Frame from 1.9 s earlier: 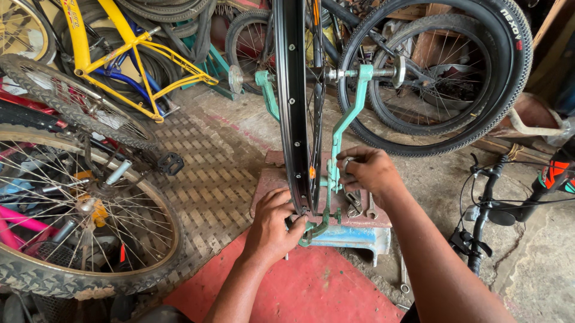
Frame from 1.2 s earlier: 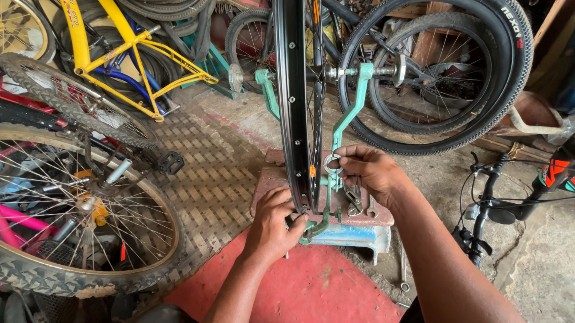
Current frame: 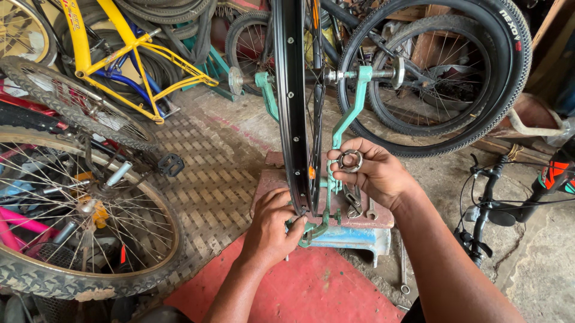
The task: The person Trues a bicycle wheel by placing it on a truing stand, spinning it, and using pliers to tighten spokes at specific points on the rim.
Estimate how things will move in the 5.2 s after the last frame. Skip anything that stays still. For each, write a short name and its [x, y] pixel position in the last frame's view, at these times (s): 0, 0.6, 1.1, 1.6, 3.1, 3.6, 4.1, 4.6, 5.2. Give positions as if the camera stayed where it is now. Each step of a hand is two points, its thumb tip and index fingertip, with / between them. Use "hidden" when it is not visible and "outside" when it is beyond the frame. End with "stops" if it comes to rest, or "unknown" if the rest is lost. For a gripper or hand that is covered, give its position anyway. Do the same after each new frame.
black bicycle wheel with orange reflectors: [298, 83] [298, 82] [297, 83] [292, 86] [294, 84] [309, 107] [297, 80] stops
round silver spoke wrench: [349, 161] [352, 162] [328, 177] [313, 194] [296, 271] hidden hidden hidden [240, 177]
left hand: [303, 219]/[299, 219] [303, 219]/[298, 220] [299, 218]/[301, 214] [299, 219]/[302, 212] [301, 218]/[302, 215] [307, 213]/[300, 212] [276, 254]/[269, 249] [280, 285]/[273, 288] [236, 176]/[233, 176]
right hand: [349, 161]/[344, 150] [349, 161]/[345, 151] [332, 183]/[327, 175] [315, 189]/[310, 182] [315, 195]/[309, 190] [348, 173]/[359, 180] [369, 153]/[370, 162] [324, 125]/[321, 136] [344, 129]/[341, 132]

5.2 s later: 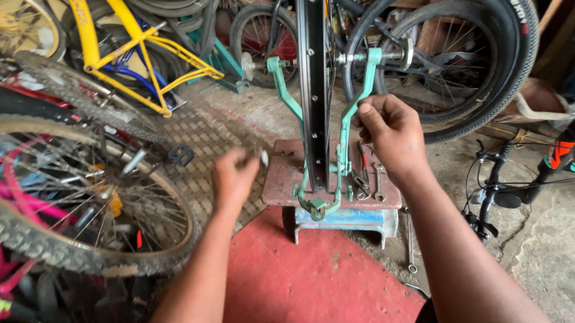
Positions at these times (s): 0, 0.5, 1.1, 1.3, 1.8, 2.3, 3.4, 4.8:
black bicycle wheel with orange reflectors: [317, 67] [317, 67] [317, 67] [317, 67] [317, 67] [317, 67] [320, 52] [301, 68]
round silver spoke wrench: [261, 159] [323, 95] [387, 96] [384, 98] [383, 98] [382, 104] [370, 105] [324, 167]
left hand: [256, 159]/[252, 158] [302, 87]/[294, 85] [373, 99]/[361, 91] [371, 104]/[358, 101] [375, 109]/[369, 93] [371, 106]/[371, 97] [365, 122]/[359, 96] [313, 196]/[313, 182]
right hand: [364, 106]/[360, 110] [360, 109]/[348, 98] [383, 106]/[369, 98] [381, 107]/[372, 95] [380, 105]/[381, 91] [396, 102]/[372, 92] [379, 106]/[367, 94] [329, 168]/[328, 161]

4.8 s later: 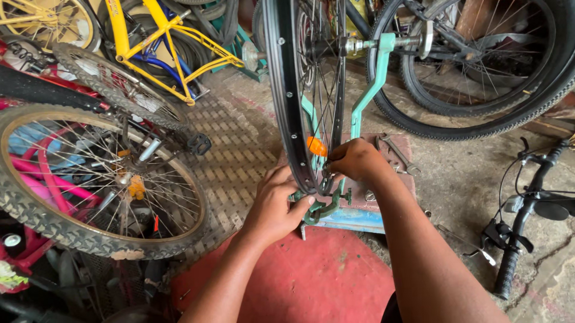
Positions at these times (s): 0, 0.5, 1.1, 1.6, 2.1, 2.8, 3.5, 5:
black bicycle wheel with orange reflectors: [305, 61] [305, 60] [310, 61] [308, 58] [318, 61] [336, 60] [313, 64] [321, 60]
round silver spoke wrench: [327, 168] [326, 171] [325, 173] [343, 157] [329, 179] hidden hidden hidden
left hand: [308, 199]/[310, 185] [312, 197]/[312, 190] [314, 199]/[314, 194] [312, 195]/[310, 187] [309, 197]/[305, 189] [309, 201]/[305, 192] [278, 173]/[277, 180] [282, 171]/[282, 175]
right hand: [333, 169]/[334, 160] [330, 171]/[327, 165] [328, 182]/[327, 169] [342, 165]/[340, 156] [329, 170]/[329, 165] [321, 166]/[322, 167] [323, 178]/[339, 155] [332, 173]/[338, 163]

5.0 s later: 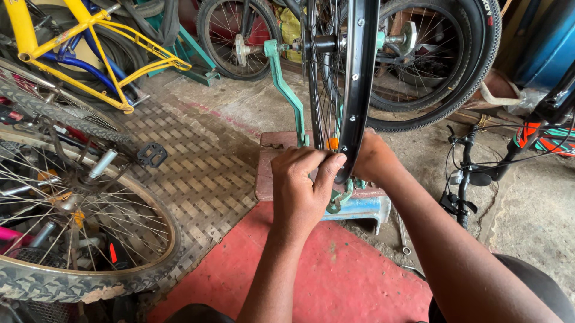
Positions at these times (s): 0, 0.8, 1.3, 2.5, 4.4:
left hand: [343, 154]/[336, 159] [341, 155]/[335, 162] [341, 151]/[332, 157] [300, 189]/[295, 179] [318, 185]/[308, 172]
right hand: [339, 162]/[342, 152] [343, 154]/[344, 149] [369, 164]/[358, 165] [354, 187]/[354, 179] [405, 33]/[418, 32]

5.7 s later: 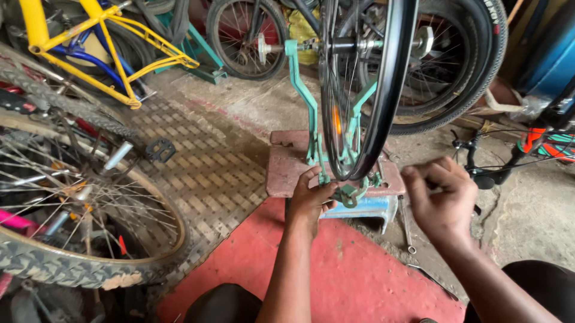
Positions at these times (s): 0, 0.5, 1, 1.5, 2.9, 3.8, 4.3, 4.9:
left hand: [334, 186]/[321, 170] [337, 184]/[323, 169] [333, 187]/[319, 168] [330, 191]/[319, 175] [340, 195]/[339, 181] [340, 198]/[335, 193] [337, 197]/[331, 193] [337, 194]/[332, 192]
right hand: [406, 169]/[413, 183] [399, 169]/[406, 180] [380, 182]/[382, 176] [362, 192]/[371, 182] [352, 200]/[358, 190] [353, 198]/[354, 189] [361, 195]/[354, 189] [358, 187]/[355, 187]

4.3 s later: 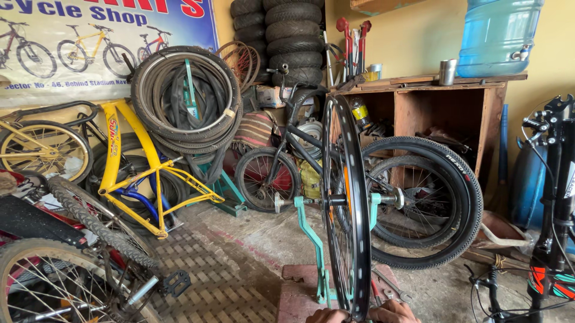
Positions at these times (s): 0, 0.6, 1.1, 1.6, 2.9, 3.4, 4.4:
black bicycle wheel with orange reflectors: [346, 202] [346, 202] [346, 202] [346, 202] [346, 202] [363, 200] [362, 193]
left hand: [351, 320]/[345, 313] [351, 316]/[346, 312] [350, 315]/[345, 309] [351, 322]/[345, 322] [338, 310]/[331, 299] stops
right hand: [376, 319]/[368, 311] [371, 310]/[369, 310] [374, 315]/[368, 310] outside/[376, 322] [381, 303]/[384, 306] [377, 271]/[396, 261] [376, 314]/[381, 302]

